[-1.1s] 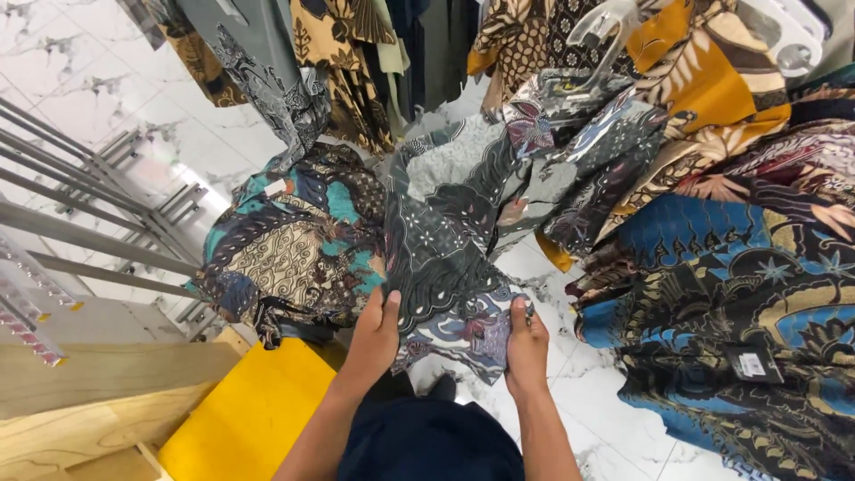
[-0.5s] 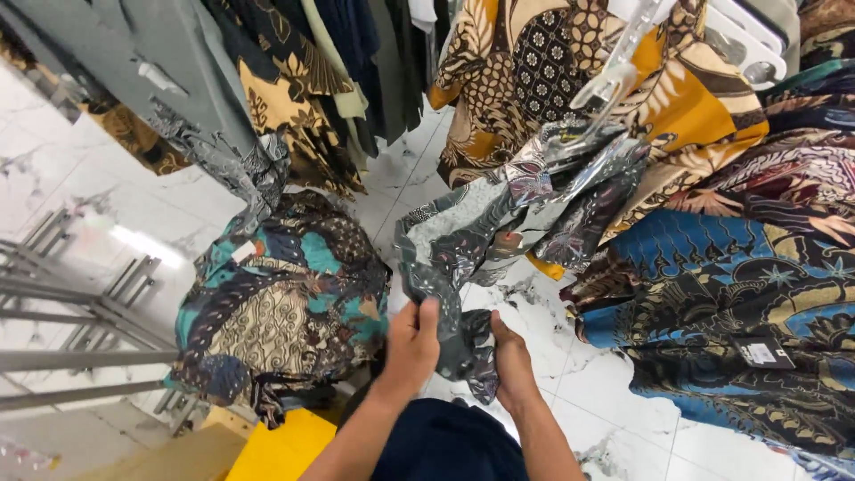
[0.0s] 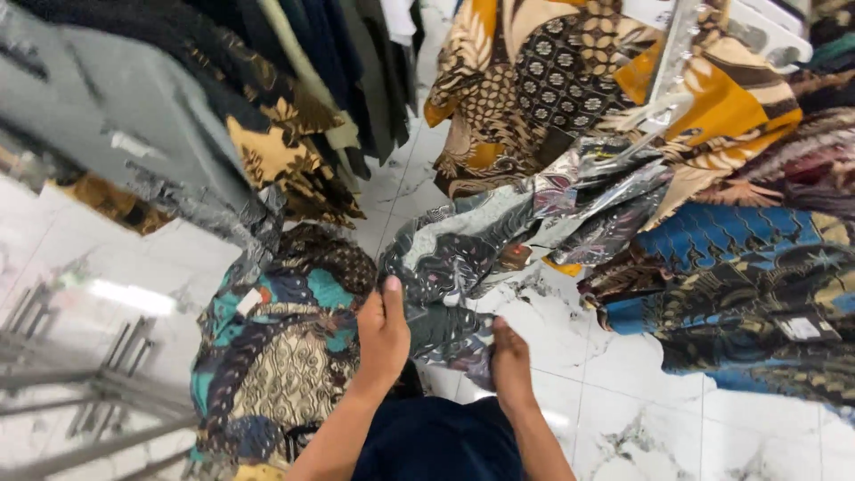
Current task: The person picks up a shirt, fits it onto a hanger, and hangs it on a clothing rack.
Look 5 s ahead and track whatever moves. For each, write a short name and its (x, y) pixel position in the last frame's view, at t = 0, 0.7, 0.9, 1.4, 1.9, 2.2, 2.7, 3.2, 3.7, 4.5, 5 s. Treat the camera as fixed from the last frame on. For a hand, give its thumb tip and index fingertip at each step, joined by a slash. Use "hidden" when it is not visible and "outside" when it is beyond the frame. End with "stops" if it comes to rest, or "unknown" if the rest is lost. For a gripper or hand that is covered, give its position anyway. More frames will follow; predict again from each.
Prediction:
grey patterned batik shirt with hanger: (488, 240) (485, 233) (477, 238) (488, 223) (506, 188) (547, 188) (562, 204) (554, 224) (559, 216) (593, 152) (626, 78)
left hand: (395, 286)/(401, 309) (390, 267)/(403, 272) (369, 262)/(385, 257) (387, 239)/(390, 227) (465, 192)/(469, 157) (548, 153)/(553, 108) (455, 160)/(437, 139) (396, 186)/(410, 166) (433, 174)/(409, 136) (553, 99)/(541, 88) outside
right hand: (497, 317)/(487, 330) (487, 313)/(487, 349) (501, 305)/(502, 339) (490, 328)/(486, 354) (645, 232)/(662, 206) (641, 181)/(651, 167) (669, 241)/(679, 244) (722, 275)/(714, 277) (723, 276)/(747, 262) (678, 144)/(680, 123) (710, 9)/(723, 1)

